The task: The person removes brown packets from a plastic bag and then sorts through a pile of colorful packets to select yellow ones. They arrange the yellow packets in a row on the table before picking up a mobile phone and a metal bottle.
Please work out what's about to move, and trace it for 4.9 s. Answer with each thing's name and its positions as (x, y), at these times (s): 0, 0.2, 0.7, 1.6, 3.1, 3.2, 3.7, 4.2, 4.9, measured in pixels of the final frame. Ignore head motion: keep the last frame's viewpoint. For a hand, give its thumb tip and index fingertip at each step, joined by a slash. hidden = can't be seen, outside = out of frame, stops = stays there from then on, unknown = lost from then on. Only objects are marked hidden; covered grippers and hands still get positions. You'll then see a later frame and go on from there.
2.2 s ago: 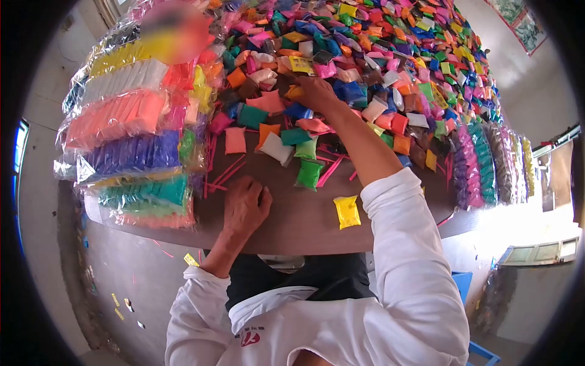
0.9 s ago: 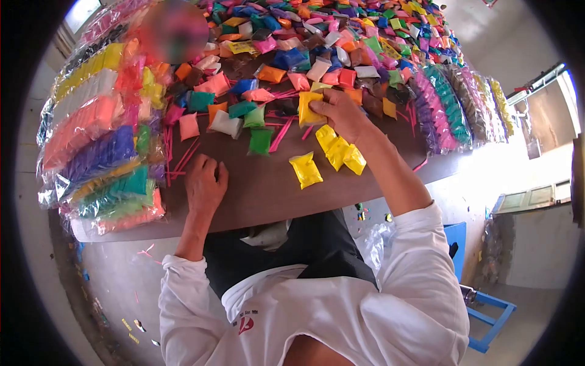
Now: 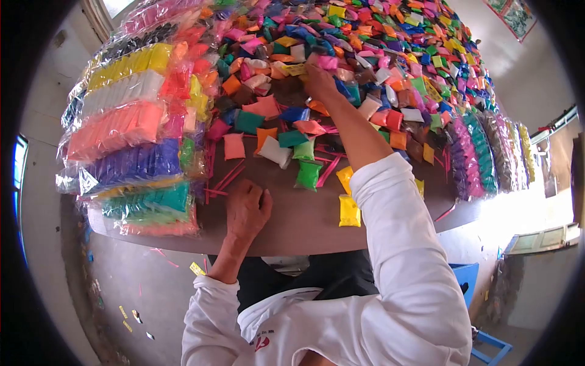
golden yellow packet: hidden (304, 76) (322, 92) (334, 195) stops
golden yellow packet: hidden hidden hidden hidden (338, 159) (334, 193) (305, 232) (308, 238) (314, 230)
white packet: (275, 152) (275, 152) (275, 152) (275, 152) (275, 152) (275, 152) (275, 152) (276, 144) (284, 120)
left hand: (266, 193)/(259, 197) (266, 192)/(260, 195) (266, 193)/(260, 196) (267, 194)/(259, 196) (268, 190)/(260, 196) (268, 192)/(260, 197) (285, 217)/(282, 219) (291, 156)/(281, 163) (296, 155)/(289, 169)
right hand: (306, 83)/(306, 67) (301, 84)/(310, 66) (326, 83)/(319, 83) (327, 118)/(324, 113) (352, 157)/(343, 158) (347, 190)/(343, 187) (316, 224)/(316, 217) (316, 238)/(321, 232) (325, 228)/(328, 224)

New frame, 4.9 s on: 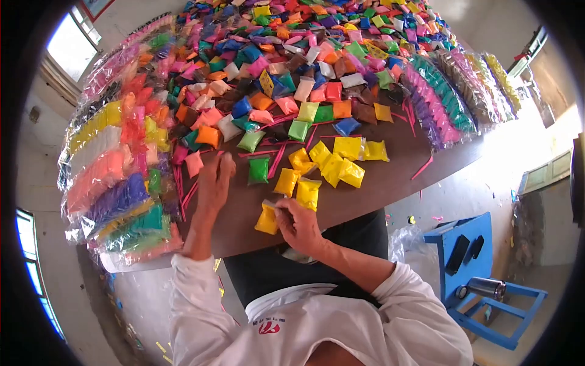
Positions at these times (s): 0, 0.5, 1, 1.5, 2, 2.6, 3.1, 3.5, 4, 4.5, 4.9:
golden yellow packet: (287, 182) (287, 182) (287, 182) (287, 182) (287, 182) (287, 182) (287, 182) (287, 182) (277, 172) (273, 157) (294, 87)
golden yellow packet: (268, 219) (256, 209) (251, 207) (258, 205) (262, 206) (260, 205) (255, 217) (264, 104) (276, 98) stops
left hand: (228, 155)/(230, 169) (247, 222)/(256, 224) (251, 226)/(257, 227) (248, 227)/(256, 235) (247, 230)/(253, 240) (252, 228)/(256, 231) (244, 231)/(251, 226) (245, 228)/(255, 239) (261, 229)/(258, 235) stops
right hand: (279, 215)/(279, 209) (264, 207)/(261, 204) (254, 221)/(250, 220) (253, 215)/(248, 216) (249, 220)/(247, 214) (253, 216)/(253, 209) (250, 226)/(247, 220) (271, 118)/(284, 115) (276, 180)/(284, 159) (271, 164)/(274, 146) (291, 92)/(301, 78)

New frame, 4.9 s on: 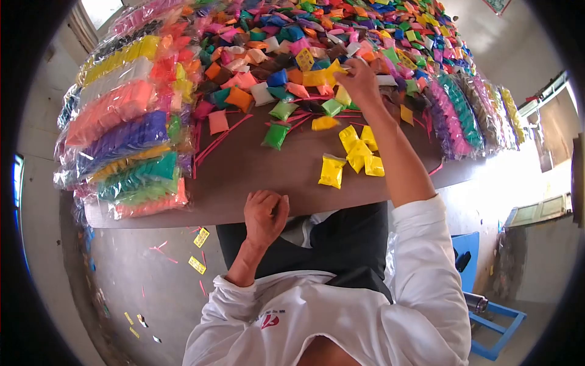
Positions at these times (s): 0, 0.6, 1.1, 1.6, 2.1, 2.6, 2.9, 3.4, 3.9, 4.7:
golden yellow packet: (324, 123) (315, 130) (329, 79) stops
golden yellow packet: (335, 71) (352, 78) stops
yellow packet: hidden hidden hidden (251, 32) (252, 32) (260, 25) (272, 38) (253, 133) (244, 176) (208, 175)
left hand: (285, 198)/(280, 206) (285, 198)/(282, 203) (284, 197)/(275, 203) (242, 157)/(235, 163) (243, 161)/(236, 165) (244, 161)/(236, 167) (243, 159)/(238, 165) (237, 162)/(237, 172) (233, 177)/(248, 184) (252, 194)/(253, 196)
right hand: (336, 73)/(346, 64) (326, 136)/(322, 127) (319, 47)/(320, 44) (248, 37)/(250, 20) (257, 28)/(256, 23) (264, 20)/(263, 23) (282, 29)/(276, 31) (257, 120)/(252, 120) (247, 167)/(244, 166) (208, 171)/(208, 155)

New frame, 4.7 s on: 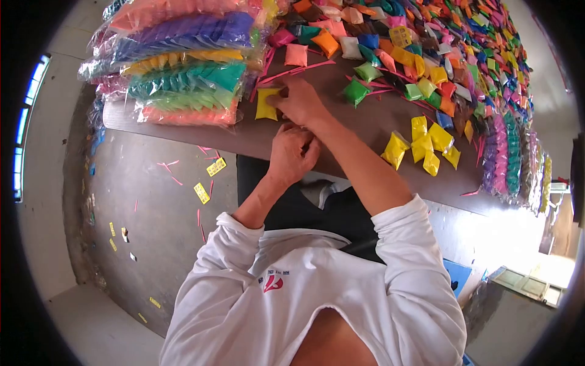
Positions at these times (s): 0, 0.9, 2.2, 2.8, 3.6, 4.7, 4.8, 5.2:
yellow packet: (395, 150) (395, 150) (330, 131) (293, 103) stops
yellow packet: (421, 147) (421, 147) (421, 147) (421, 147) (421, 147) (330, 132) (331, 121) (322, 107)
left hand: (317, 140)/(315, 142) (328, 148)/(321, 150) (330, 141)/(318, 146) (323, 146)/(316, 148) (328, 144)/(317, 149) stops
right hand: (271, 99)/(275, 84) (304, 104)/(306, 97) (336, 128)/(333, 126) (298, 98)/(306, 87) (423, 153)/(427, 147) (336, 136)/(336, 133) (336, 125)/(335, 125) (328, 107)/(336, 104)

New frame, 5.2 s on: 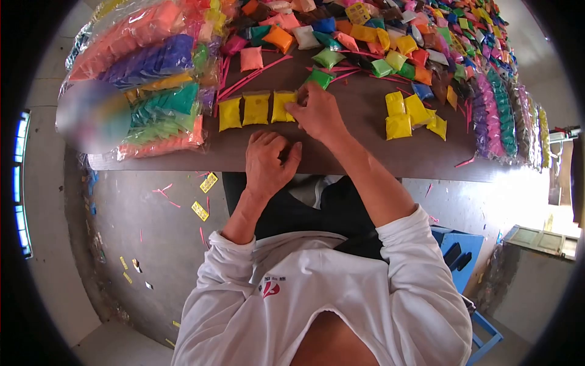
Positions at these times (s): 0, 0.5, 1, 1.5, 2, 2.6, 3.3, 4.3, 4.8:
yellow packet: (399, 126) (399, 126) (404, 131) (333, 144) (306, 149) (305, 151) (307, 147) (320, 134) (318, 110)
right hand: (289, 105)/(298, 99) (368, 128)/(375, 124) (395, 132)/(408, 118) (330, 143)/(328, 133) (308, 147)/(305, 134) (304, 150)/(300, 138) (308, 146)/(305, 130) (320, 125)/(312, 117) (326, 120)/(326, 109)

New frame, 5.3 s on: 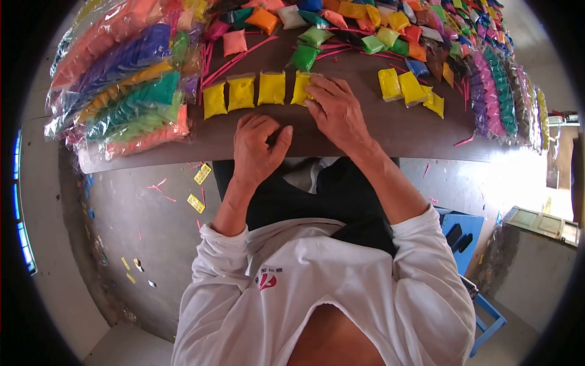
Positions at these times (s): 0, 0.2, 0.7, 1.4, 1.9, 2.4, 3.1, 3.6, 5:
yellow packet: (389, 84) (389, 84) (389, 80) (313, 125) (294, 130) (296, 135) (339, 88) (344, 90) (344, 90)
yellow packet: (411, 88) (411, 88) (411, 88) (411, 88) (411, 88) (411, 88) (411, 88) (411, 86) (294, 129)
right hand: (311, 103)/(309, 88) (314, 101)/(312, 91) (389, 82)/(399, 71) (310, 124)/(308, 113) (295, 135)/(289, 126) (290, 136)/(286, 129) (343, 109)/(348, 88) (404, 89)/(418, 80) (304, 135)/(297, 128)

